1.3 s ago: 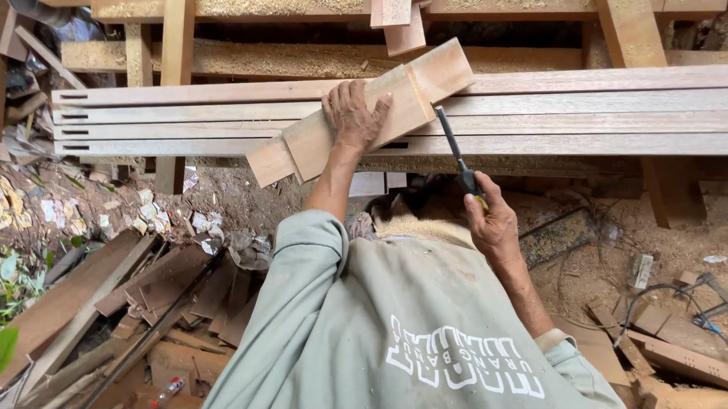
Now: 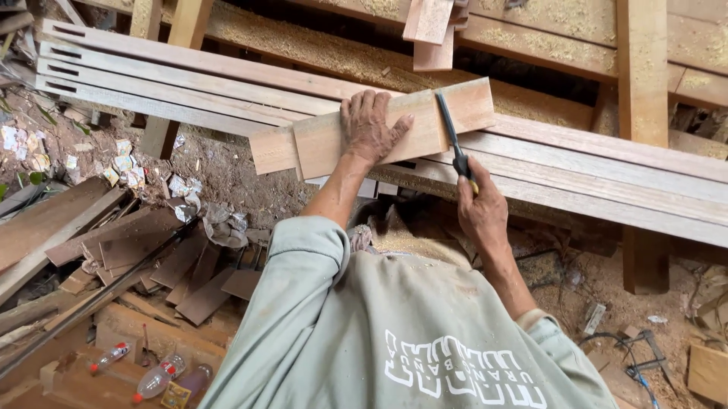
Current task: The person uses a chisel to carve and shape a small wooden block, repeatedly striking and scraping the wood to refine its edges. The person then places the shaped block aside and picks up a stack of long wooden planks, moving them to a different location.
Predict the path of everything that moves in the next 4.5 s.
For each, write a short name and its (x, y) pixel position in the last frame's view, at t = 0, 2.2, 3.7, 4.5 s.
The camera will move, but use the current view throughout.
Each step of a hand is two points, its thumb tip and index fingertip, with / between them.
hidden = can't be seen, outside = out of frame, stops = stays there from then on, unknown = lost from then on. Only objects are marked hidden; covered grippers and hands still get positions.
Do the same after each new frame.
chisel with black and yellow handle: (460, 157) (581, 162) (517, 124) outside
short wooden block with tenons: (373, 127) outside outside outside
pair of long slotted planks: (407, 160) (407, 160) (347, 150) (377, 149)
left hand: (410, 119)/(388, 102) (475, 28)/(473, 2) (255, 104)/(242, 144) (307, 110)/(278, 152)
right hand: (462, 181)/(465, 159) (539, 171)/(537, 166) (512, 150)/(532, 152) (569, 28)/(589, 34)

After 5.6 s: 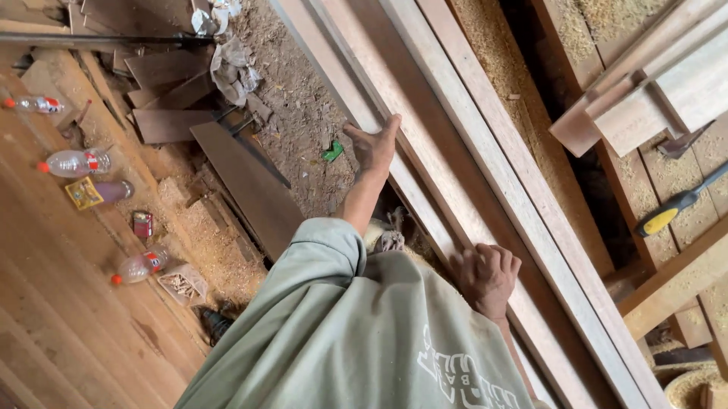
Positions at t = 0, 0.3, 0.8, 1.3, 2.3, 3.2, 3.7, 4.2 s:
pair of long slotted planks: (432, 187) (426, 180) (425, 176) (419, 163) (440, 173) stops
pair of long slotted planks: (500, 170) (500, 170) (500, 170) (500, 170) (488, 155) (506, 132) (502, 130) (479, 147)
left hand: (404, 123)/(356, 124) (392, 126)/(354, 125) (378, 119)/(343, 124) (316, 138)/(341, 130) (428, 104)/(388, 99) (435, 101)/(385, 99) (424, 104)/(382, 102) (421, 98)/(388, 96)
right hand: (467, 252)/(476, 248) (476, 242)/(506, 234) (461, 258)/(508, 243) (480, 271)/(477, 268) (521, 254)/(563, 243) (548, 184)/(553, 173) (528, 115)/(528, 134) (491, 158)/(493, 150)

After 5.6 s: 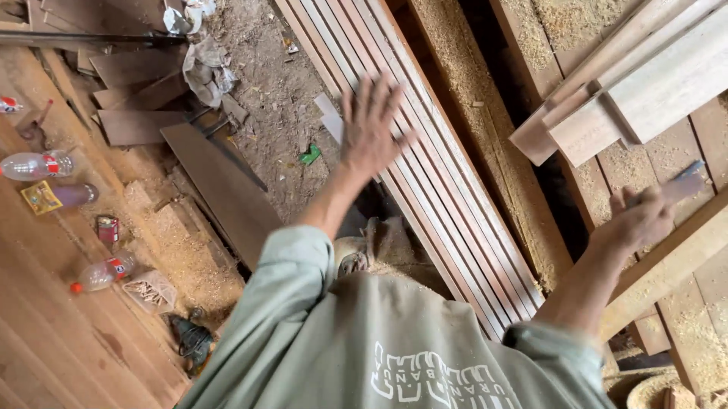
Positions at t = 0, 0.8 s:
pair of long slotted planks: (404, 176) (437, 225)
pair of long slotted planks: (438, 157) (469, 207)
left hand: (419, 132)/(402, 80) (378, 22)/outside
right hand: (648, 193)/(661, 182) (522, 274)/(511, 258)

